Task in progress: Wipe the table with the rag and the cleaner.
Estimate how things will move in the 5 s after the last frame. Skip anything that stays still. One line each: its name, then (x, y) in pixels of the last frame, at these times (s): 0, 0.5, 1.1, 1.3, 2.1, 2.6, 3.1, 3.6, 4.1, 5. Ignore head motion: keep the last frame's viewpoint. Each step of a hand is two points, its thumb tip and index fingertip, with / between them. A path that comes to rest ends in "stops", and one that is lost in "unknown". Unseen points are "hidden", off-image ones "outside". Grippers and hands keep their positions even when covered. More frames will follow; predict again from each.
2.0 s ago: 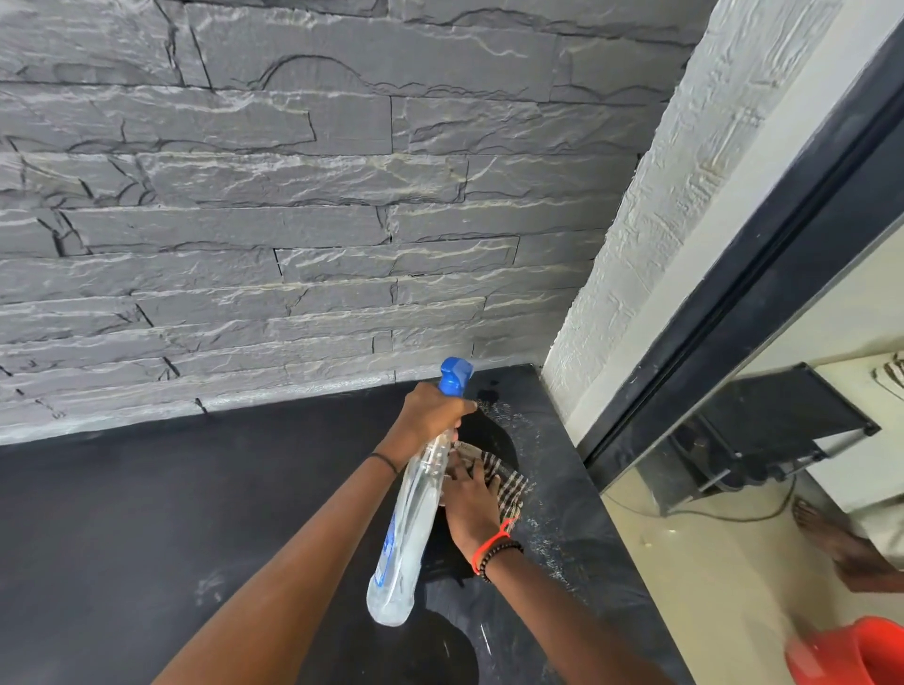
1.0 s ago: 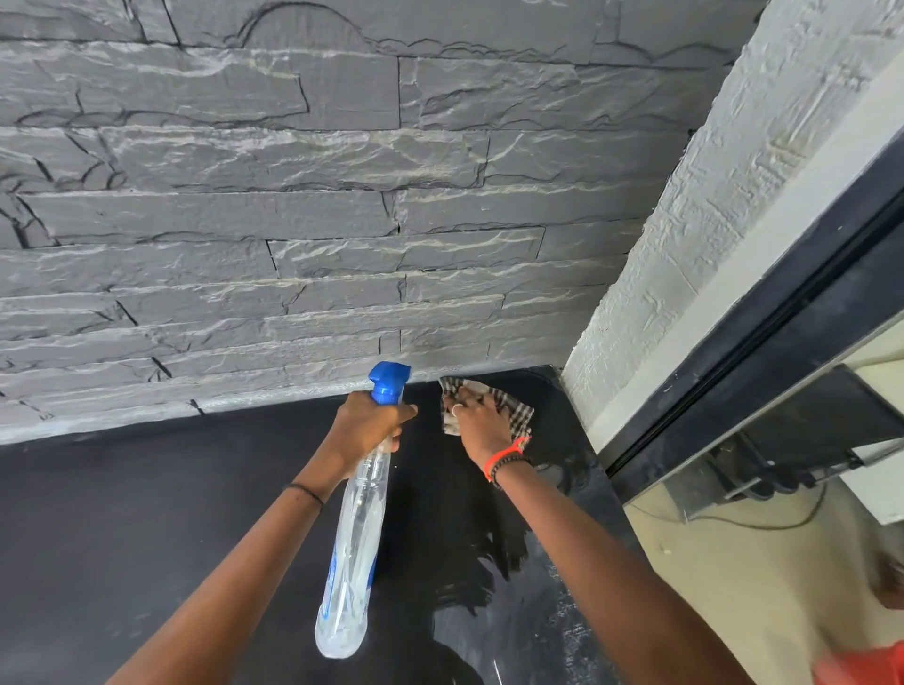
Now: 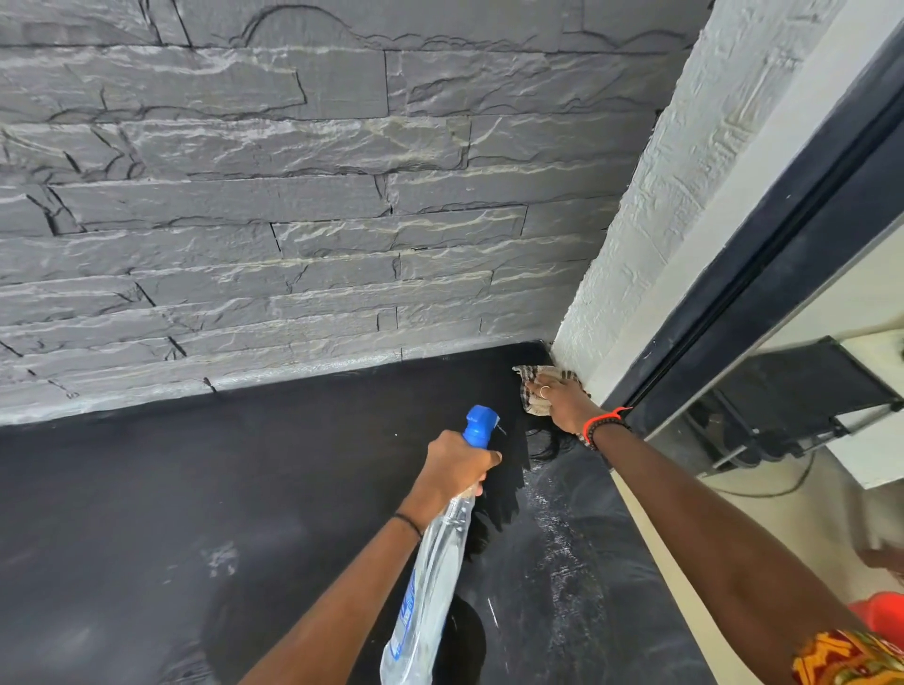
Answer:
clear spray bottle with blue nozzle: (441, 558) (397, 552) (334, 556) (349, 559) (401, 638) outside outside outside outside outside
checkered rag: (547, 390) (490, 402) (473, 392) (491, 443) (550, 448) (558, 443) (497, 473) (490, 525) (490, 550) (460, 561)
left hand: (496, 455)/(479, 460) (448, 443)/(433, 453) (381, 446)/(365, 455) (394, 443)/(381, 451) (456, 506)/(437, 511) (473, 564)/(451, 565) (430, 564)/(411, 579) (386, 580)/(369, 591) (391, 598)/(371, 608) outside
right hand: (558, 401)/(531, 374) (489, 418)/(458, 396) (469, 404)/(440, 381) (497, 463)/(454, 434) (556, 469)/(514, 440) (567, 458)/(522, 431) (506, 499)/(456, 471) (503, 549)/(447, 517) (509, 574)/(451, 542) (483, 598)/(432, 577)

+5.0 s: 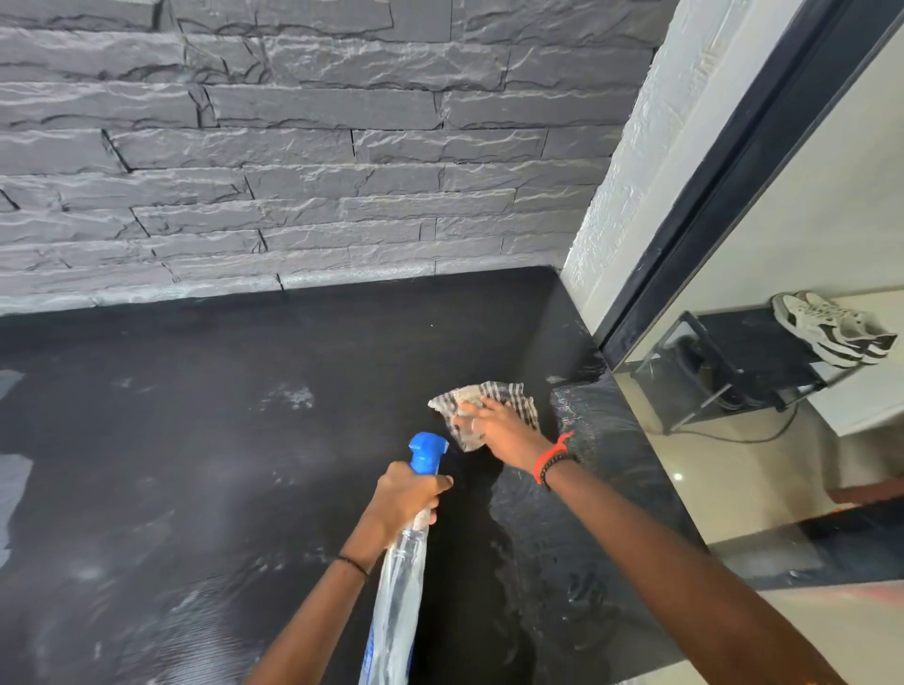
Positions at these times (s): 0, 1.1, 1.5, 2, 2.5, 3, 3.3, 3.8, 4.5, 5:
clear spray bottle with blue nozzle: (403, 576) (383, 614) (410, 670) outside outside outside outside outside (563, 670) (510, 596)
checkered rag: (484, 411) (518, 465) (527, 545) (573, 494) (516, 572) (544, 591) (570, 655) (701, 632) (650, 587) (673, 590)
left hand: (449, 482)/(431, 487) (428, 502)/(409, 507) (455, 547)/(436, 553) (510, 647)/(487, 647) (471, 635)/(450, 645) (465, 619)/(448, 626) (509, 595)/(490, 601) (625, 617)/(600, 608) (636, 565)/(621, 566) (575, 498)/(558, 497)
right hand: (502, 435)/(462, 424) (525, 491)/(478, 463) (551, 598)/(504, 588) (594, 521)/(535, 494) (541, 645)/(487, 608) (553, 650)/(511, 630) outside outside/(661, 637) (621, 649)/(595, 599) (647, 639)/(622, 587)

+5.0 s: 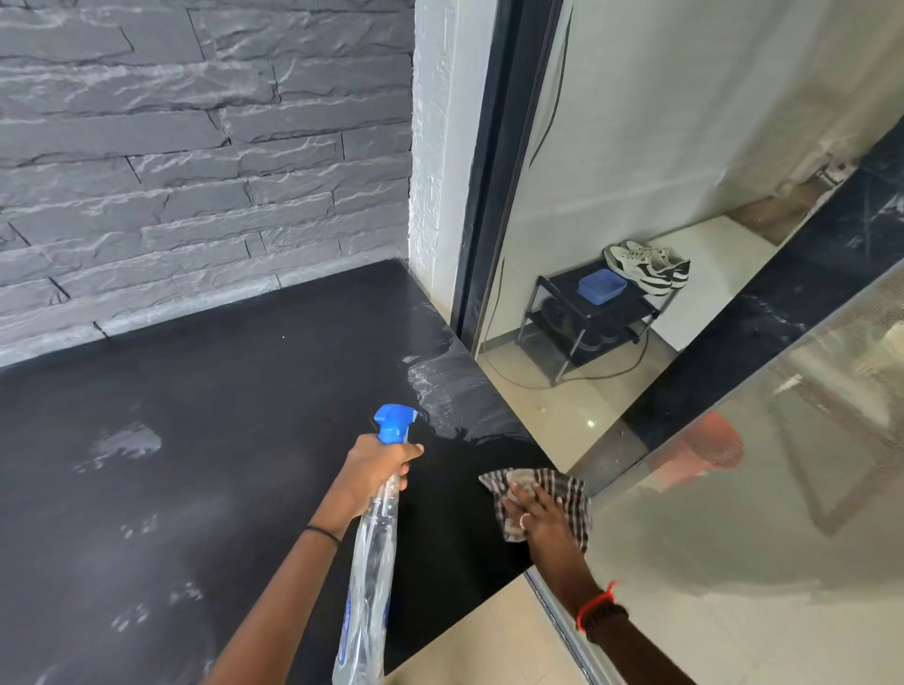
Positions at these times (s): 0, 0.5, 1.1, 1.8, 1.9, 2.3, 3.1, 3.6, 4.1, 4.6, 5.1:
clear spray bottle with blue nozzle: (374, 554) (372, 539) (390, 508) (362, 485) (363, 482) (371, 475) (390, 429) (352, 418) (349, 405) (335, 398) (312, 394)
checkered rag: (537, 506) (524, 450) (513, 484) (501, 438) (475, 448) (464, 384) (458, 415) (456, 356) (433, 340) (423, 343) (431, 312)
left hand: (420, 451)/(404, 455) (420, 449)/(406, 452) (436, 424)/(421, 425) (397, 399)/(382, 403) (397, 397)/(382, 401) (405, 394)/(391, 398) (420, 356)/(408, 359) (375, 344)/(364, 347) (369, 332)/(356, 336) (351, 325)/(340, 330) (323, 324)/(313, 329)
right hand: (524, 554)/(497, 518) (525, 471)/(497, 447) (502, 538)/(480, 498) (490, 465)/(468, 465) (461, 483)/(443, 481) (463, 396)/(439, 374) (444, 469)/(424, 435) (460, 370)/(435, 355) (436, 353)/(409, 338) (422, 365)/(398, 348) (423, 322)/(412, 309)

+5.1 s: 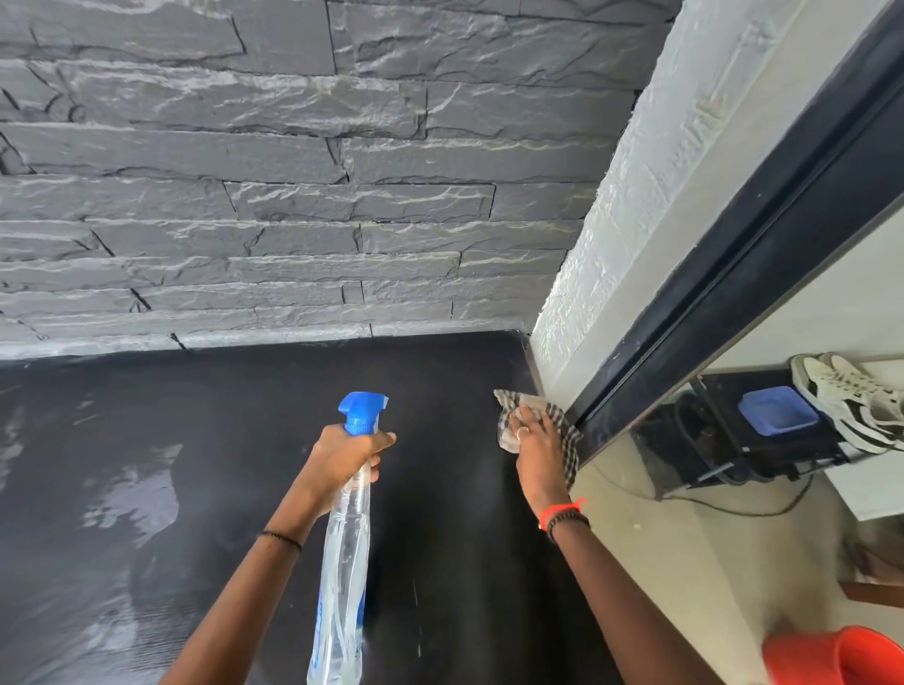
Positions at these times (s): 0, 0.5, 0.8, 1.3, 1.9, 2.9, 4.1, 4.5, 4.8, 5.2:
clear spray bottle with blue nozzle: (345, 548) (282, 545) (256, 576) (244, 616) outside outside hidden hidden hidden hidden
checkered rag: (538, 429) (511, 354) (474, 366) (455, 500) outside outside outside outside hidden hidden
left hand: (392, 440)/(376, 445) (323, 433)/(306, 442) (296, 453)/(289, 454) (282, 474)/(261, 491) (234, 567)/(207, 585) outside unknown
right hand: (524, 440)/(515, 416) (501, 359)/(499, 350) (466, 384)/(450, 365) (462, 526)/(424, 500) outside outside outside outside unknown

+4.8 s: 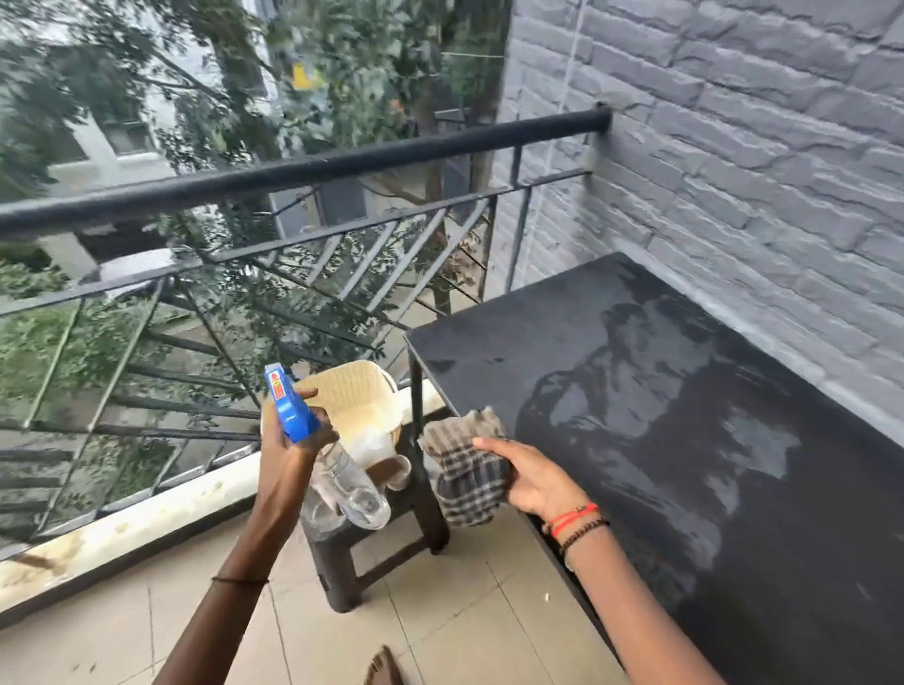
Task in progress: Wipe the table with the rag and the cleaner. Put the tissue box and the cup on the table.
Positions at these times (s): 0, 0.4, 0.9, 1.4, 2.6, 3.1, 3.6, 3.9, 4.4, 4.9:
clear spray bottle with blue nozzle: (333, 463) (253, 377) (284, 368) (293, 385) (302, 404) (299, 410) stops
checkered rag: (466, 465) (372, 376) (343, 375) (348, 404) (350, 418) stops
wooden tissue holder with white tissues: (371, 462) (371, 462) (371, 462) (371, 462) (371, 462) (371, 462) (371, 462) (351, 478) (366, 482) (431, 433)
left hand: (337, 434)/(324, 393) (261, 346)/(254, 326) (288, 352)/(283, 337) (299, 370)/(292, 361) (316, 408)/(307, 364) (313, 409)/(296, 386) (281, 417)/(262, 415) (352, 461)/(326, 442) (366, 486)/(349, 456) (396, 377)/(396, 368)
right hand: (468, 448)/(463, 445) (369, 364)/(368, 365) (340, 364)/(342, 364) (344, 398)/(346, 397) (368, 411)/(369, 415) (373, 403)/(361, 400) (346, 452)/(345, 416) (368, 469)/(351, 439) (377, 467)/(365, 447) (428, 437)/(449, 425)

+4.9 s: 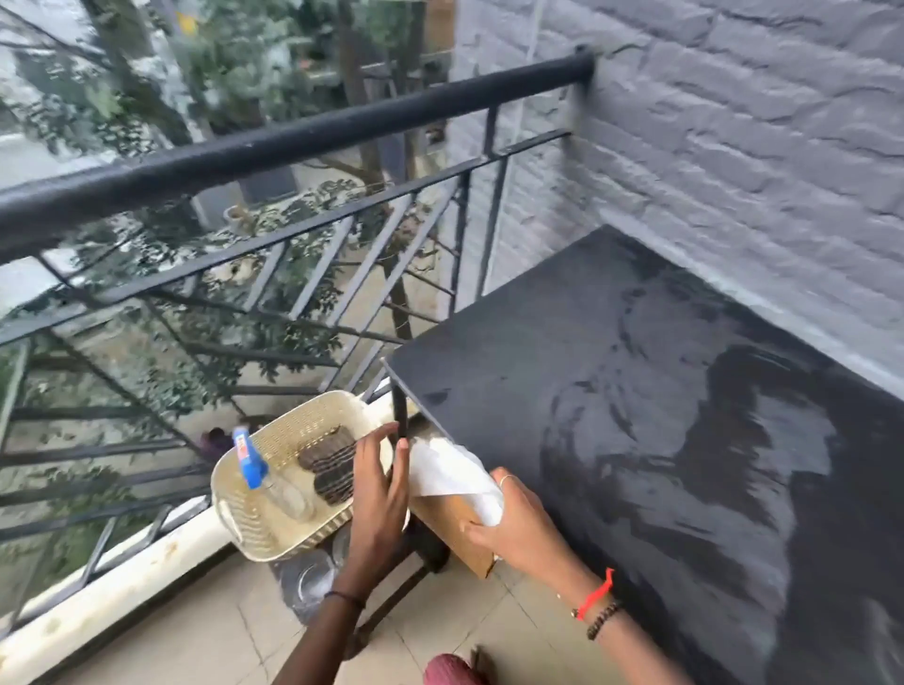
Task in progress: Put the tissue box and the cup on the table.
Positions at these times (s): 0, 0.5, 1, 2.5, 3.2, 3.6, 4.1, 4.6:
wooden tissue holder with white tissues: (455, 497) outside outside hidden hidden hidden hidden hidden
clear drinking glass: (307, 583) (307, 583) (307, 583) (307, 583) (314, 577) (314, 575) (302, 601) (292, 580)
clear drinking glass: hidden hidden hidden (378, 568) (357, 544) (356, 544) (362, 564) (367, 554)
left hand: (406, 444)/(402, 427) (733, 499)/(710, 482) (869, 574)/(843, 551) (366, 580)/(353, 561) (341, 595)/(286, 566) (341, 582)/(303, 557) (329, 617)/(282, 585) (323, 611)/(268, 556)
right hand: (461, 520)/(487, 502) (890, 658)/outside outside (448, 565)/(448, 530) (351, 572)/(364, 505) (348, 572)/(359, 508) (352, 597)/(363, 528) (353, 584)/(377, 498)

